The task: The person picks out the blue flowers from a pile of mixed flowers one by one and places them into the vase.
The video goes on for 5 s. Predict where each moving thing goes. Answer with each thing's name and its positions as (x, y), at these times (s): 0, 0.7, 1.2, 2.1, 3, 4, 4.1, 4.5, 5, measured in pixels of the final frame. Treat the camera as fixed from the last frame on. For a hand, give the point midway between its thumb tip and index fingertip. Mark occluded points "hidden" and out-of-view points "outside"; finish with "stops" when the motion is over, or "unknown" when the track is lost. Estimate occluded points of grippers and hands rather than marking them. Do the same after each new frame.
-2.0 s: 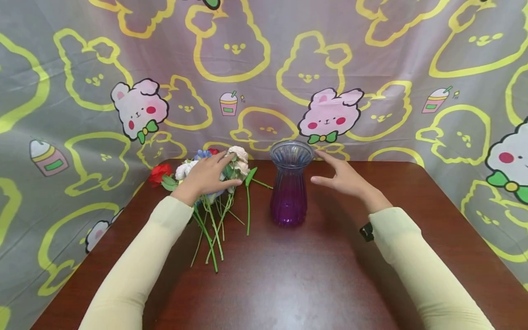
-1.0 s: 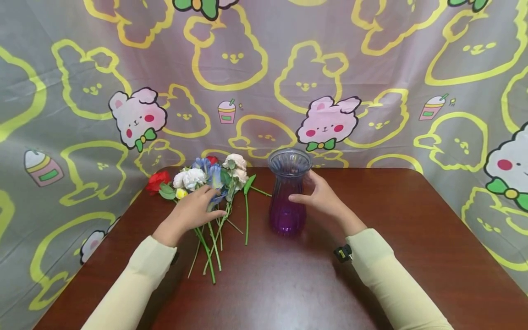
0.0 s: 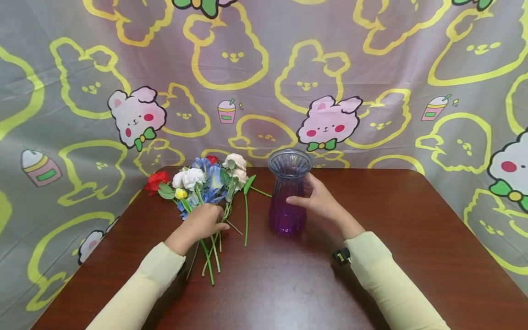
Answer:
cream rose sprig: (233, 179) (233, 179) (233, 180) (234, 179) (242, 175) (261, 186) stops
left hand: (222, 227) (219, 234) (220, 232) (224, 229) (234, 228) (248, 237) (248, 237) (247, 236) (223, 225)

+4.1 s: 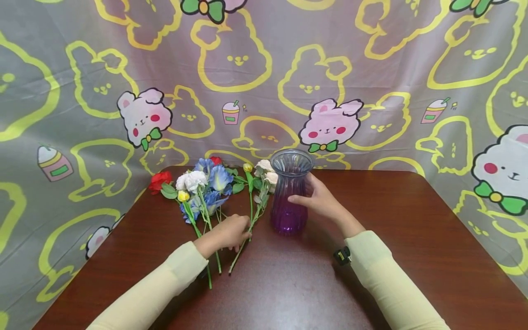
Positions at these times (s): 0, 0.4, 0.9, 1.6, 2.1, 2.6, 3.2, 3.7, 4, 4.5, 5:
white flower sprig: (196, 184) (196, 184) (196, 184) (196, 185) (196, 184) (197, 184) (190, 183) (189, 183) (189, 180) (199, 166) (227, 158)
left hand: (250, 235) (249, 234) (226, 223) (210, 230) (210, 232) (208, 230) (203, 223) (201, 219) (203, 215) (209, 207) (231, 203)

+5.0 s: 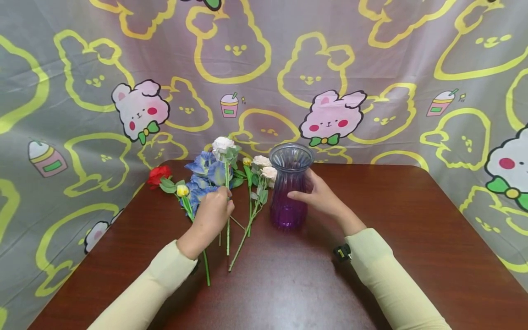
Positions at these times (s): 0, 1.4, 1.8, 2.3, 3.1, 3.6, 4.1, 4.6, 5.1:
white flower sprig: (225, 153) (248, 170) (238, 175) stops
left hand: (229, 199) (252, 218) (253, 220) (257, 222) (261, 220) (253, 217) (224, 212) (206, 224) (205, 227)

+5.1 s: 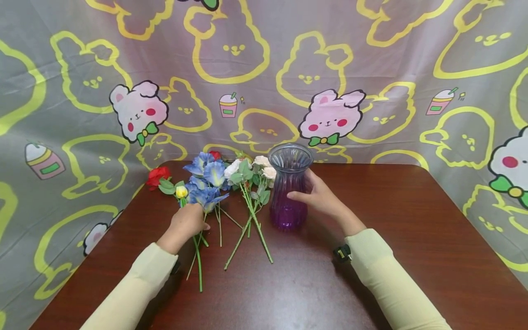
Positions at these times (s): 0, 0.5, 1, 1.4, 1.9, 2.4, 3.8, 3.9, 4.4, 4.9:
blue iris: (205, 195) (206, 195) (204, 191) (206, 187) (205, 179) (209, 170) (267, 123) (274, 124) (282, 124) (284, 127)
left hand: (204, 228) (203, 230) (203, 228) (205, 221) (206, 212) (213, 198) (272, 159) (278, 159) (291, 161) (293, 159)
right hand: (290, 178) (290, 178) (290, 178) (290, 178) (290, 177) (289, 179) (290, 158) (286, 161) (286, 163) (290, 162)

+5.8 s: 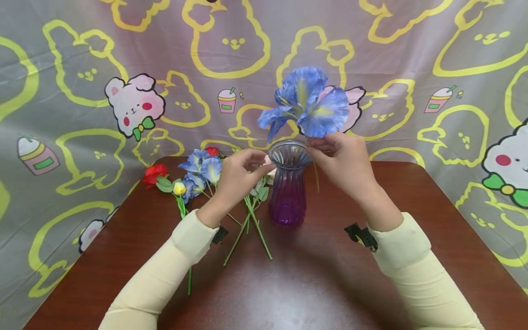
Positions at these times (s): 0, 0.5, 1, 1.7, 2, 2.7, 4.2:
blue iris: (309, 108) (315, 78) (317, 59) (278, 96) (275, 112) (260, 125) (265, 142)
left hand: (271, 161) (279, 172) (287, 175) stops
right hand: (309, 146) (317, 119) (315, 102) (283, 127) (285, 148) (275, 153) (284, 156)

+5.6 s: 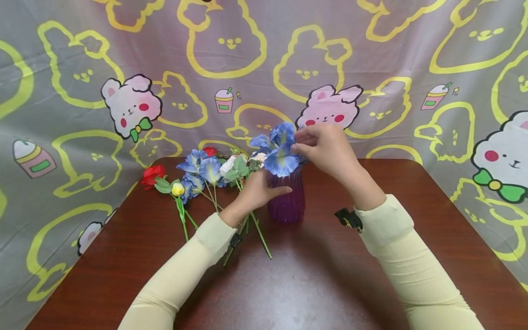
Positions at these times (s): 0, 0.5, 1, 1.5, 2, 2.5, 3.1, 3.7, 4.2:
left hand: (286, 177) (286, 177) (286, 178) (286, 181) (286, 180) (286, 180) (253, 167) (216, 189) (214, 199)
right hand: (293, 144) (307, 145) (312, 153) (294, 166) stops

